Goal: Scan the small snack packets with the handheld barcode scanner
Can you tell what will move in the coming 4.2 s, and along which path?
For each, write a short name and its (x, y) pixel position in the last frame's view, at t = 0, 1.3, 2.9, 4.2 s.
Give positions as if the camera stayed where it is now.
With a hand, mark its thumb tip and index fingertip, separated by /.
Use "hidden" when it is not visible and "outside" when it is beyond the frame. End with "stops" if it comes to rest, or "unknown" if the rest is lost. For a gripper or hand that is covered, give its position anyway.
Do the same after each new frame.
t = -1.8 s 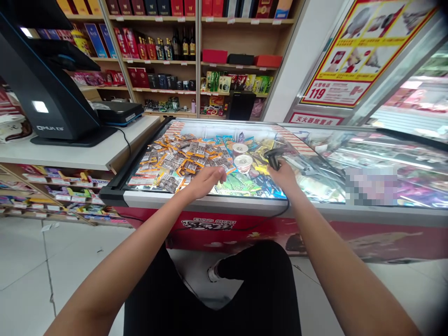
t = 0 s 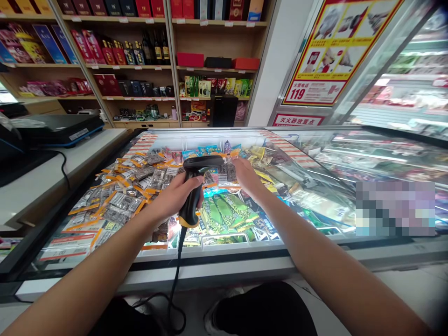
black handheld barcode scanner: (193, 185) (199, 197) (177, 167) (176, 169)
orange-edged snack packet: (228, 172) (228, 159) (249, 167) hidden
left hand: (204, 176)/(202, 192) (213, 191)/(204, 202) (181, 158)/(184, 179) (181, 160)/(181, 175)
right hand: (232, 156)/(226, 165) (227, 162)/(231, 163) (243, 164)/(248, 159) (218, 157)/(220, 156)

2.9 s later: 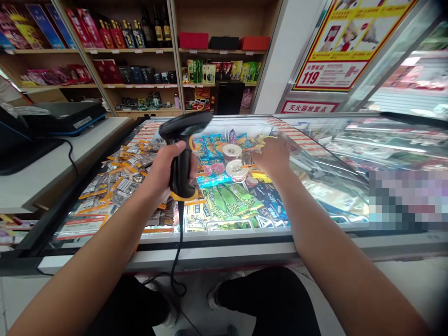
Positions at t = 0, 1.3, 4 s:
black handheld barcode scanner: (182, 152) (181, 155) (194, 172)
orange-edged snack packet: hidden (218, 147) (224, 137)
left hand: (186, 142)/(190, 165) (186, 145)/(186, 161) (208, 166)/(200, 183)
right hand: (249, 152)/(254, 147) (223, 145)/(225, 143) (224, 135)/(226, 138)

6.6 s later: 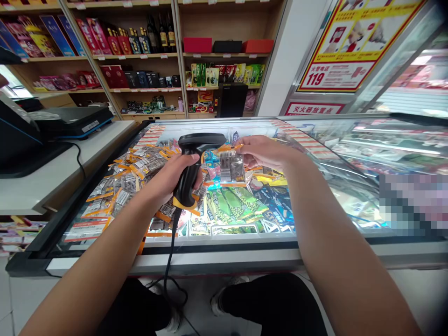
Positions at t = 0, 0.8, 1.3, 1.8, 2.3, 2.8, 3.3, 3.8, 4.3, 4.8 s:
black handheld barcode scanner: (190, 166) (195, 170) (194, 171) (194, 169) (194, 166) (193, 166) (193, 166) (198, 180) stops
orange-edged snack packet: (232, 166) (235, 163) (238, 161) (239, 157) (232, 156) hidden hidden hidden hidden hidden
orange-edged snack packet: hidden (215, 195) (215, 195) (215, 195) (215, 195) (215, 195) (215, 194) (237, 151) stops
left hand: (199, 155)/(196, 182) (204, 161)/(199, 187) (205, 161)/(200, 182) (205, 160)/(201, 182) (204, 158)/(200, 171) (204, 157)/(199, 174) (205, 159)/(200, 173) (212, 176)/(201, 190) (215, 180)/(203, 192) (214, 181)/(202, 193)
right hand: (232, 153)/(236, 155) (238, 150)/(241, 150) (240, 148)/(244, 151) (243, 143)/(244, 147) (225, 158)/(231, 145) (250, 157)/(254, 143) (216, 190)/(216, 176) (232, 144)/(234, 145) (234, 143)/(237, 145) (237, 143)/(239, 142)

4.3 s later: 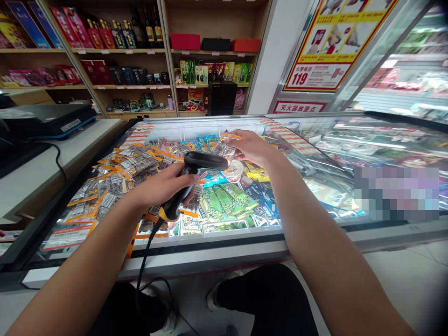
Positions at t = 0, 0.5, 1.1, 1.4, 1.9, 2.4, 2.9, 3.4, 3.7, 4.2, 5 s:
black handheld barcode scanner: (187, 181) (187, 181) (185, 171) (175, 160) (177, 160) (182, 167) (187, 167) (177, 159) (176, 158) (178, 162) (189, 176)
orange-edged snack packet: (225, 148) (227, 149) (239, 155) (245, 160) hidden hidden hidden hidden hidden hidden hidden
orange-edged snack packet: hidden hidden hidden hidden (194, 173) (212, 154) (215, 155) (244, 165) hidden hidden hidden
orange-edged snack packet: hidden hidden hidden hidden hidden hidden hidden (192, 174) (192, 174) (202, 156) (216, 139)
left hand: (203, 177)/(192, 190) (202, 178)/(191, 191) (199, 168)/(191, 177) (187, 152)/(182, 158) (187, 152)/(185, 163) (195, 162)/(187, 172) (198, 170)/(189, 176) (186, 153)/(183, 156) (187, 152)/(183, 155) (190, 155)/(186, 162) (204, 173)/(195, 183)
right hand: (223, 141)/(225, 142) (225, 141)/(227, 140) (234, 145)/(238, 140) (230, 148)/(232, 140) (185, 176)/(188, 173) (217, 138)/(217, 141) (216, 139)/(217, 143) (245, 147)/(248, 145) (203, 158)/(205, 154) (203, 153)/(204, 147) (217, 140)/(219, 136)

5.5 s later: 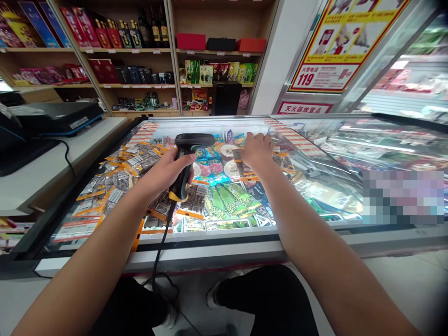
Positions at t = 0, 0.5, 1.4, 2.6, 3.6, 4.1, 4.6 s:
black handheld barcode scanner: (186, 162) (186, 162) (194, 175) (172, 148) (181, 159) (193, 176) (185, 162)
orange-edged snack packet: (195, 200) (196, 190) (233, 151) hidden hidden hidden hidden
orange-edged snack packet: hidden hidden hidden hidden (205, 161) (226, 142) hidden
left hand: (197, 155)/(191, 164) (198, 156)/(193, 165) (208, 173)/(198, 182) (179, 139)/(178, 156) (192, 153)/(188, 166) (207, 173)/(197, 188) (197, 157)/(191, 167)
right hand: (240, 149)/(245, 138) (198, 190)/(194, 177) (228, 138)/(231, 143) (177, 192)/(181, 187) (209, 146)/(212, 147) (230, 131)/(233, 134) unknown

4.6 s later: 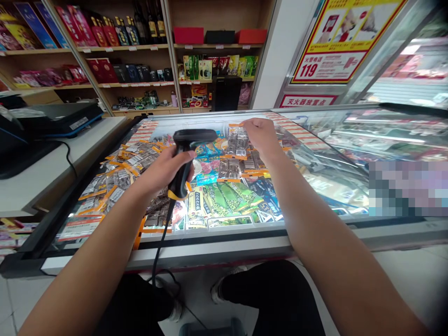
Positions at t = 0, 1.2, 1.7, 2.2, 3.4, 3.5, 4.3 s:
black handheld barcode scanner: (184, 159) (172, 148) (190, 172) (189, 167) (172, 152) (174, 154) (180, 158)
orange-edged snack packet: hidden (197, 156) (218, 149) (236, 143) hidden hidden hidden
orange-edged snack packet: hidden hidden hidden hidden (203, 155) (208, 153) (228, 145)
left hand: (195, 153)/(190, 164) (180, 138)/(179, 151) (204, 171)/(195, 181) (202, 168)/(194, 175) (184, 144)/(180, 156) (186, 147)/(181, 157) (192, 151)/(188, 159)

